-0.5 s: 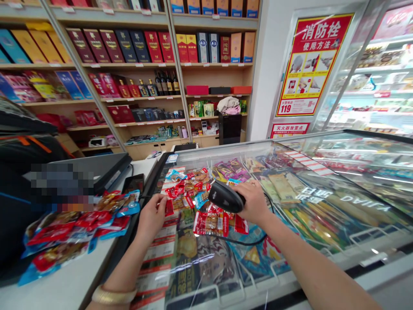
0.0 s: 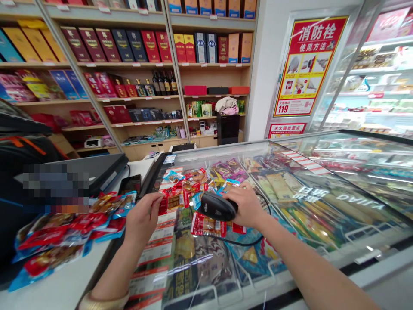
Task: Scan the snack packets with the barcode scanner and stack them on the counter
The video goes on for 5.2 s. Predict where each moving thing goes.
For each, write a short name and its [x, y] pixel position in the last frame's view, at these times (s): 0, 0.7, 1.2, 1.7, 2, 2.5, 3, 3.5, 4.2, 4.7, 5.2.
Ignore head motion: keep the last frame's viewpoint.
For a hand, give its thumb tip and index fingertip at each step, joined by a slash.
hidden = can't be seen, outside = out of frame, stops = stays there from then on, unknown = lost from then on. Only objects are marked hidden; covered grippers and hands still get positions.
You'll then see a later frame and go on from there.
black barcode scanner: [218, 207] [217, 209] [221, 206] [228, 193] [226, 194] [227, 194] [218, 209] [218, 208] [224, 200] [230, 190] [228, 191]
red snack packet: [173, 202] [174, 203] [88, 210] hidden hidden hidden hidden hidden hidden hidden hidden
red snack packet: [208, 226] [208, 226] [208, 226] [208, 226] [210, 223] [176, 199] [171, 198] [169, 198] [71, 212] hidden hidden
left hand: [159, 199]/[163, 200] [163, 200]/[166, 201] [87, 210]/[83, 209] [178, 206]/[177, 192] [206, 236]/[211, 214] [178, 202]/[173, 188] [169, 197]/[162, 190] [167, 196]/[162, 190] [89, 210]/[87, 212] [198, 213]/[195, 210] [205, 224]/[202, 213]
right hand: [224, 212]/[223, 204] [223, 217]/[222, 207] [228, 208]/[224, 201] [232, 197]/[231, 191] [230, 200]/[230, 193] [231, 199]/[229, 193] [223, 214]/[223, 205] [223, 212]/[223, 204] [230, 204]/[226, 198] [235, 195]/[233, 188] [232, 196]/[231, 189]

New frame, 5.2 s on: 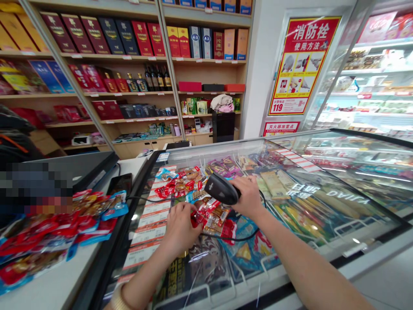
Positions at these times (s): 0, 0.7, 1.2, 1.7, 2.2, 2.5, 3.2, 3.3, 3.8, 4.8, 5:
black barcode scanner: [222, 189] [220, 193] [217, 202] [211, 212] [217, 202] [217, 201] [220, 193] stops
red snack packet: [203, 216] [169, 193] [152, 196] [164, 203] [143, 189] [64, 200] hidden hidden hidden hidden hidden
red snack packet: hidden hidden hidden hidden [206, 226] [206, 226] [206, 226] [211, 223] [205, 226] [199, 226] [194, 224]
left hand: [198, 223]/[195, 212] [164, 198]/[158, 185] [162, 206]/[160, 196] [171, 205]/[168, 201] [139, 192]/[132, 187] [72, 202]/[58, 201] [203, 226]/[208, 207] [209, 231]/[219, 209] [207, 234]/[213, 217] [198, 238]/[198, 220] [197, 233]/[198, 222]
right hand: [226, 195]/[225, 188] [221, 200]/[223, 191] [219, 206]/[217, 198] [214, 218]/[214, 212] [218, 209]/[216, 201] [219, 207]/[217, 199] [221, 202]/[221, 191] stops

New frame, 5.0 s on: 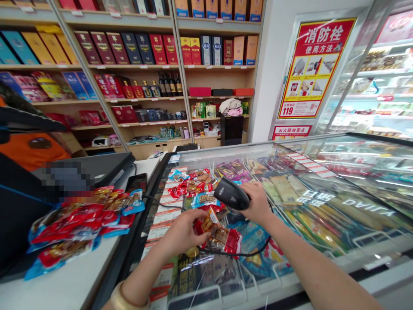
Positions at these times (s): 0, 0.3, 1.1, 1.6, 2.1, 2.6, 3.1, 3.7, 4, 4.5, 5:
black barcode scanner: [232, 195] [232, 194] [223, 209] [224, 208] [226, 206] [229, 200] [229, 198] [227, 204] [225, 206] [226, 202] [228, 202]
red snack packet: [206, 223] [193, 203] [179, 195] [179, 194] [90, 204] hidden hidden hidden hidden hidden hidden
blue snack packet: [205, 200] [205, 200] [205, 200] [205, 200] [205, 200] [205, 200] [203, 197] [179, 198] [185, 199] [182, 200] [143, 203]
left hand: [208, 233]/[208, 222] [200, 208]/[192, 210] [181, 197]/[175, 199] [181, 197]/[176, 199] [114, 196]/[119, 196] [184, 203]/[186, 195] [200, 210]/[206, 199] [180, 204]/[182, 191] [185, 204]/[187, 197] [183, 196]/[182, 192] unknown
right hand: [232, 201]/[233, 194] [234, 200]/[233, 192] [231, 207]/[228, 202] [232, 208]/[228, 203] [233, 206]/[229, 201] [233, 204]/[231, 196] [233, 202]/[231, 195] [231, 210]/[227, 201] [228, 211]/[226, 204] [230, 208]/[227, 200] [233, 207]/[229, 201]

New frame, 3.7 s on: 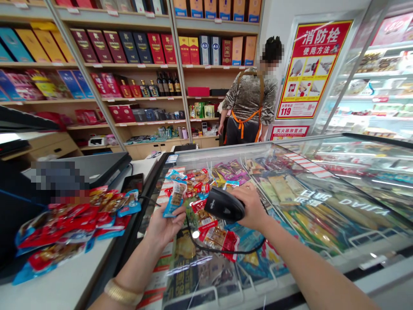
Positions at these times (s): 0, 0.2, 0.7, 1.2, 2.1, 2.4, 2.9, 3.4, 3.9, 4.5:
black barcode scanner: [225, 205] [223, 207] [224, 203] [226, 203] [227, 198] [226, 197] [227, 198] [219, 217] [219, 216] [223, 210]
blue snack packet: [176, 199] [181, 200] [178, 201] [137, 204] [57, 211] stops
red snack packet: [203, 214] [203, 214] [203, 214] [203, 214] [207, 217] [194, 208] [160, 208] [171, 211] [172, 212] [143, 199]
left hand: [177, 205]/[179, 192] [182, 205]/[184, 198] [180, 197]/[179, 192] unknown
right hand: [228, 211]/[225, 202] [226, 212]/[224, 204] [227, 209]/[224, 201] [230, 207]/[227, 202] [229, 204]/[228, 197] [229, 203]/[228, 197] [229, 204]/[228, 198] [224, 221]/[221, 216] [222, 222]/[221, 216] [225, 216]/[223, 209]

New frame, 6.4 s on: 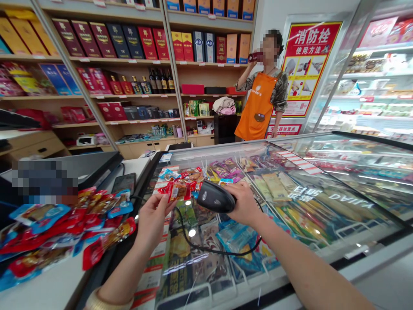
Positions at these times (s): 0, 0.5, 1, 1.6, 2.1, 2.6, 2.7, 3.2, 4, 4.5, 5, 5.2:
black barcode scanner: [216, 197] [213, 203] [219, 198] [220, 195] [221, 190] [221, 190] [221, 190] [220, 195] [215, 204] [218, 200] [222, 192] [224, 190]
red snack packet: [176, 194] [176, 193] [95, 188] [93, 198] hidden hidden hidden hidden hidden hidden hidden hidden
blue snack packet: [169, 175] [169, 175] [169, 175] [169, 175] [171, 173] [178, 176] [179, 177] [179, 190] [176, 197] [175, 199] [111, 230] [108, 227]
left hand: [171, 193]/[168, 200] [172, 194]/[169, 200] [95, 191]/[95, 195] [112, 187]/[112, 182] [174, 178]/[175, 174] [177, 177]/[178, 180] [175, 177]/[178, 180] [172, 181]/[175, 182] [184, 200]/[180, 197] [180, 183]/[183, 192] [124, 228]/[114, 222] [131, 217]/[122, 212]
right hand: [221, 205]/[218, 197] [220, 210]/[216, 202] [222, 205]/[220, 198] [220, 203]/[221, 193] [221, 198]/[223, 189] [221, 199]/[222, 189] [222, 198]/[223, 189] [219, 203]/[220, 191] [220, 211]/[217, 201] [221, 207]/[219, 199] [222, 201]/[224, 192] [225, 197]/[226, 192]

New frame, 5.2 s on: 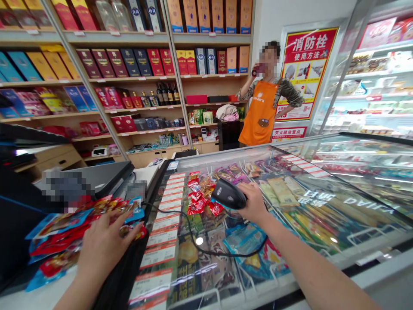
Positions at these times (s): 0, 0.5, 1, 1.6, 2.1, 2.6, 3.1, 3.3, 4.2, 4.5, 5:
black barcode scanner: [229, 195] [228, 195] [229, 193] [223, 206] [219, 212] [228, 200] [232, 190] [234, 189] [223, 201] [222, 203] [229, 199]
blue snack packet: [125, 230] [114, 248] stops
red snack packet: hidden [199, 198] [191, 191] [166, 204] [175, 204] [135, 215] [121, 212] [112, 233] stops
red snack packet: hidden hidden hidden hidden hidden hidden hidden [195, 204] [185, 193] [186, 194] [178, 191]
left hand: [143, 222]/[135, 217] [204, 195]/[200, 198] [188, 188]/[189, 189] [183, 205]/[178, 202] [187, 198]/[184, 203] [123, 209]/[128, 210] [132, 206]/[125, 208] [185, 202]/[181, 194] [179, 192]/[180, 190] [181, 192]/[183, 192] [168, 191]/[170, 189]
right hand: [230, 202]/[231, 197] [230, 202]/[230, 195] [233, 200]/[231, 194] [226, 212]/[223, 205] [223, 218]/[221, 212] [229, 206]/[229, 200] [235, 199]/[235, 195] [237, 196]/[237, 192] [229, 207]/[226, 199] [228, 209]/[226, 201] [231, 205]/[230, 198]

